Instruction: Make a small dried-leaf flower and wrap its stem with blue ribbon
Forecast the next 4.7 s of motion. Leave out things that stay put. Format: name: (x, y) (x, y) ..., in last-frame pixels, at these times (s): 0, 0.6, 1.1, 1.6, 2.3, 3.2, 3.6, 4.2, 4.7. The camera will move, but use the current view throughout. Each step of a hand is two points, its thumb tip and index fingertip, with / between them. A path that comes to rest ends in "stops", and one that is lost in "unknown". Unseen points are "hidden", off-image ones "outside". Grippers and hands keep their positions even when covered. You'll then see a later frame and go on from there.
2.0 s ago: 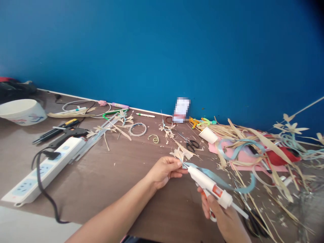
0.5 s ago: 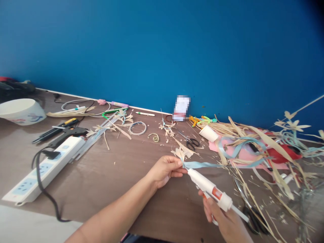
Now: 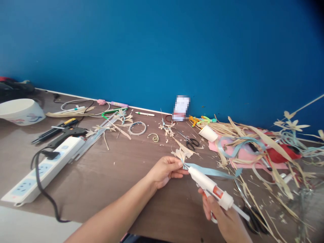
white hot glue gun: (212, 190) (235, 170) (213, 144) (209, 144) stops
small dried-leaf flower on wire stem: (180, 156) (178, 153) (147, 135) (180, 157) (186, 161) (184, 162) (181, 161) (186, 157) (183, 157)
light blue ribbon strip: (214, 173) (202, 171) (178, 147) (202, 185) (221, 179) (216, 179) (213, 176) (220, 180) (219, 190)
left hand: (185, 163)/(183, 166) (183, 160)/(180, 163) (151, 147)/(150, 147) (183, 168)/(182, 171) (190, 170)/(186, 173) (188, 170)/(186, 173) (184, 169)/(183, 171) (189, 170)/(188, 169) (187, 166)/(184, 167)
right hand: (208, 196)/(200, 191) (225, 178)/(223, 170) (217, 152)/(217, 144) (212, 154)/(216, 142) (190, 173)/(189, 179) (187, 177)/(186, 177) (187, 175)/(182, 174) (187, 172)/(186, 173) (187, 171)/(185, 170)

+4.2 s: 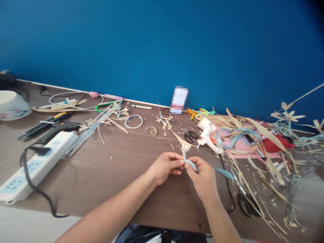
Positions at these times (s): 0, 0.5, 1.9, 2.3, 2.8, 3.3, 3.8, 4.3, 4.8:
small dried-leaf flower on wire stem: (185, 149) (182, 149) (182, 152) (185, 154) (182, 152) (177, 148) (177, 148) (179, 148) (179, 149)
light blue ribbon strip: (219, 170) (217, 180) (224, 188) (223, 188) (217, 186) (206, 164) (212, 159) (213, 159) (213, 163)
left hand: (187, 162)/(187, 161) (185, 158)/(183, 159) (186, 161)/(182, 160) (182, 165)/(183, 164) (183, 161)/(182, 161) (181, 157)/(177, 156) (182, 157)/(178, 158) (184, 158)/(181, 157) (185, 160)/(183, 161)
right hand: (186, 164)/(185, 164) (185, 163)/(183, 162) (189, 161)/(186, 164) (187, 165)/(184, 167) (183, 167)/(182, 164) (194, 165)/(194, 160) (181, 164)/(180, 164) (184, 163)/(181, 163) (184, 163)/(183, 164)

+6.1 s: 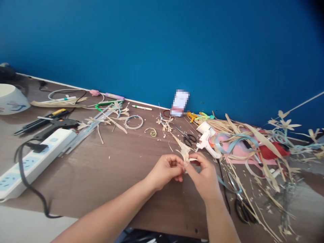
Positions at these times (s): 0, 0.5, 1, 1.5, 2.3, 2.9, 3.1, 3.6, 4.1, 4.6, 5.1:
small dried-leaf flower on wire stem: (186, 156) (188, 158) (188, 159) (187, 158) (187, 156) (187, 158) (187, 158) (186, 158) (185, 156) (184, 156) (180, 151)
light blue ribbon strip: (223, 184) (222, 183) (219, 184) (218, 185) (219, 183) (217, 183) stops
left hand: (189, 168)/(184, 168) (189, 167)/(184, 167) (188, 165)/(184, 166) (187, 163)/(184, 164) (187, 163)/(185, 165) (186, 164)/(184, 165) (186, 163)/(184, 164) (186, 162)/(184, 164) (184, 161)/(183, 163) (184, 161)/(182, 162) (182, 158)/(180, 161)
right hand: (185, 163)/(186, 161) (186, 161)/(186, 163) (187, 160)/(187, 163) (186, 160)/(187, 162) (183, 161)/(186, 160) (182, 162)/(186, 163) (182, 161)/(186, 163) (182, 161)/(185, 163) (181, 160)/(183, 161) (181, 161)/(182, 161) (181, 160)/(182, 156)

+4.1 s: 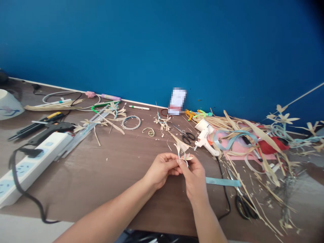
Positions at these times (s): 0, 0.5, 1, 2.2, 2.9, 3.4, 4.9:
small dried-leaf flower on wire stem: (183, 155) (182, 155) (179, 149) (180, 154) (179, 155) (179, 152) (176, 151)
light blue ribbon strip: (215, 181) (215, 181) (215, 181) (221, 181) (220, 181) (220, 181) (221, 187)

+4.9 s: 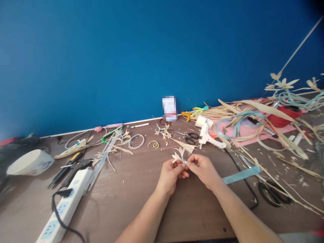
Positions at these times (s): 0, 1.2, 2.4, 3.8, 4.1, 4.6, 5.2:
small dried-leaf flower on wire stem: (180, 156) (179, 155) (173, 152) (173, 152) (173, 153) (173, 153) (176, 154)
light blue ribbon strip: (232, 178) (230, 177) (223, 175) (218, 160) (218, 159) (218, 158) (221, 156)
left hand: (188, 164)/(186, 165) (185, 163)/(184, 164) (179, 160)/(179, 162) (182, 159)/(182, 163) (182, 160)/(181, 164) (180, 159)/(177, 165) (184, 160)/(183, 163)
right hand: (187, 163)/(188, 167) (186, 164)/(184, 167) (181, 168)/(180, 165) (183, 163)/(182, 163) (183, 163)/(184, 165) (182, 163)/(183, 164) (185, 158)/(187, 162)

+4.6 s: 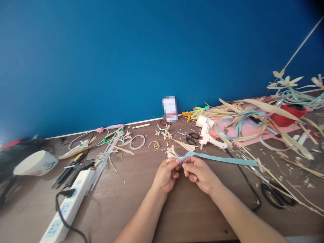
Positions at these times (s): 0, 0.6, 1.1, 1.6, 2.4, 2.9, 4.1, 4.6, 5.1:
light blue ribbon strip: (219, 159) (221, 157) (221, 160) (219, 162) (217, 162) (212, 167) (210, 157) (208, 154) (207, 155)
left hand: (180, 159)/(178, 165) (185, 160)/(184, 164) (184, 158)/(183, 162) (183, 157)/(184, 160) (183, 156)/(185, 157) (182, 156)/(183, 157) (181, 160)/(182, 159) (181, 159)/(179, 161) (181, 158)/(179, 161)

